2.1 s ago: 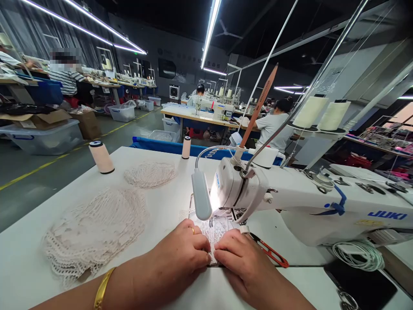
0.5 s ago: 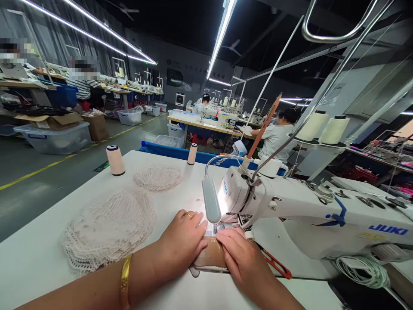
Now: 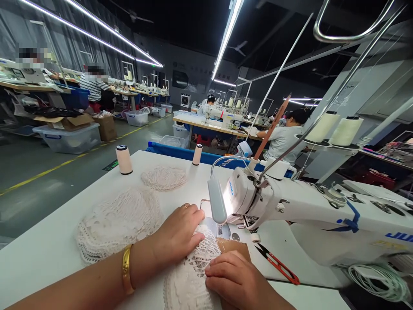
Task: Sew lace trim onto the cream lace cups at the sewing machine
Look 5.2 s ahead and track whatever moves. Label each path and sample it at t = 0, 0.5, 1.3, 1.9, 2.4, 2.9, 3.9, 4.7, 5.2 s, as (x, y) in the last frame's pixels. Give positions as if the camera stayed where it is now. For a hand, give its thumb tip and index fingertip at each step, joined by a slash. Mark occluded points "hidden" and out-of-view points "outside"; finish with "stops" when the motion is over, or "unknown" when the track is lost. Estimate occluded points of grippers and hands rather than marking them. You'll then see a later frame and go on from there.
cream lace cup: (194, 271) (211, 283) (219, 282) (222, 285) (233, 294) (234, 286) (233, 274) (231, 254) (230, 245)
left hand: (199, 232)/(198, 228) (212, 235)/(208, 249) (215, 237)/(227, 246) (219, 241)/(225, 252) (219, 256)/(216, 265) (218, 242)/(215, 258) (219, 239)/(218, 249) (216, 242)/(219, 247) (219, 241)/(220, 244)
right hand: (213, 286)/(203, 282) (226, 266)/(224, 249) (229, 251)/(229, 262) (232, 252)/(228, 255) (233, 258)/(234, 264) (231, 242)/(232, 247) (235, 244)/(221, 239) (222, 261)/(220, 245) (234, 237)/(230, 244)

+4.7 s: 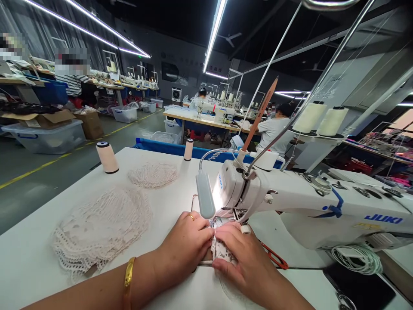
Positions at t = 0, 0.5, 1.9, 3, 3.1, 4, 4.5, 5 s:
cream lace cup: (223, 248) (222, 240) (218, 230) (210, 222) (209, 222) (201, 227) (200, 223) (198, 220)
left hand: (208, 237)/(211, 242) (211, 236)/(211, 239) (203, 244)/(208, 250) (202, 215)/(206, 214) (200, 219)/(200, 219) (208, 249)/(205, 262) (202, 250)/(204, 265) (201, 245)/(203, 256)
right hand: (214, 255)/(212, 240) (225, 231)/(222, 238) (222, 247)/(217, 249) (225, 236)/(215, 227) (226, 237)/(215, 230) (230, 244)/(221, 248) (228, 246)/(221, 253) (227, 240)/(216, 241)

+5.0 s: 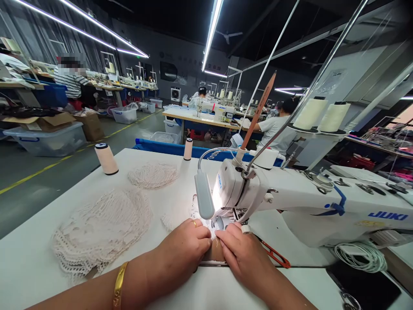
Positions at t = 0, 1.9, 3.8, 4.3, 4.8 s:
cream lace cup: (197, 220) hidden (152, 176) stops
cream lace cup: (103, 227) (103, 227) (80, 256) (182, 306) (201, 281)
right hand: (228, 240)/(216, 241) (222, 238)/(213, 232) unknown

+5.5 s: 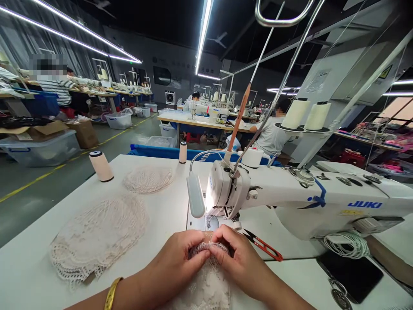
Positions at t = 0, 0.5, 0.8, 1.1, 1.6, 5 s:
cream lace cup: (208, 277) (208, 280) (207, 282) (207, 283) (207, 280) (206, 231)
left hand: (211, 250)/(205, 259) (209, 253)/(206, 248) (206, 254)/(201, 252) (205, 254)/(209, 249) (208, 248)/(201, 256) unknown
right hand: (211, 245)/(214, 249) (213, 248)/(211, 254) (215, 249)/(213, 256) (216, 249)/(211, 255) (216, 241)/(217, 250) (219, 238)/(210, 237)

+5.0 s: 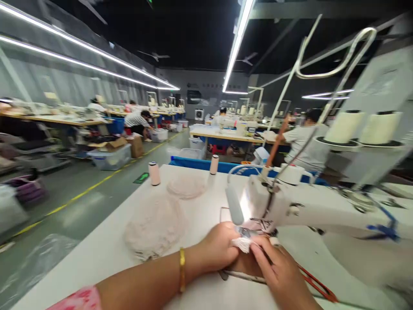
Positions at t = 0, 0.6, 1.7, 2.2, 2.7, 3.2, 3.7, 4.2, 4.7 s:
cream lace cup: (241, 241) (244, 238) (246, 243) (247, 240) (247, 245) (247, 241) (246, 239) (241, 233) (237, 234)
right hand: (257, 250)/(246, 248) (258, 239)/(254, 250) (255, 258)/(261, 274) (253, 251)/(248, 250) (263, 267)/(254, 275) (264, 263)/(250, 264) (264, 261)/(249, 259) (259, 252)/(246, 248) (259, 252)/(244, 242)

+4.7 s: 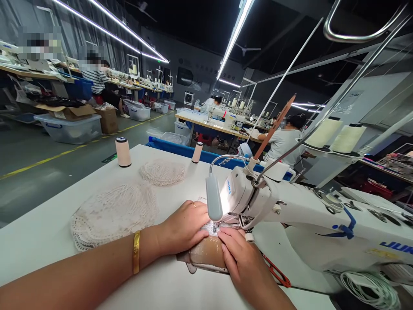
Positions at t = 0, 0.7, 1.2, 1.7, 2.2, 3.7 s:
cream lace cup: (209, 226) (214, 263) (216, 260) (219, 248) (218, 237) (209, 227)
left hand: (206, 231)/(207, 227) (205, 247)/(201, 254) (209, 247)/(202, 257) (208, 241)/(206, 253) (206, 257)/(204, 268) (204, 227)/(202, 227)
right hand: (228, 244)/(215, 235) (231, 253)/(221, 260) (233, 250)/(225, 259) (239, 250)/(221, 245) (229, 261)/(218, 266) (231, 245)/(214, 237)

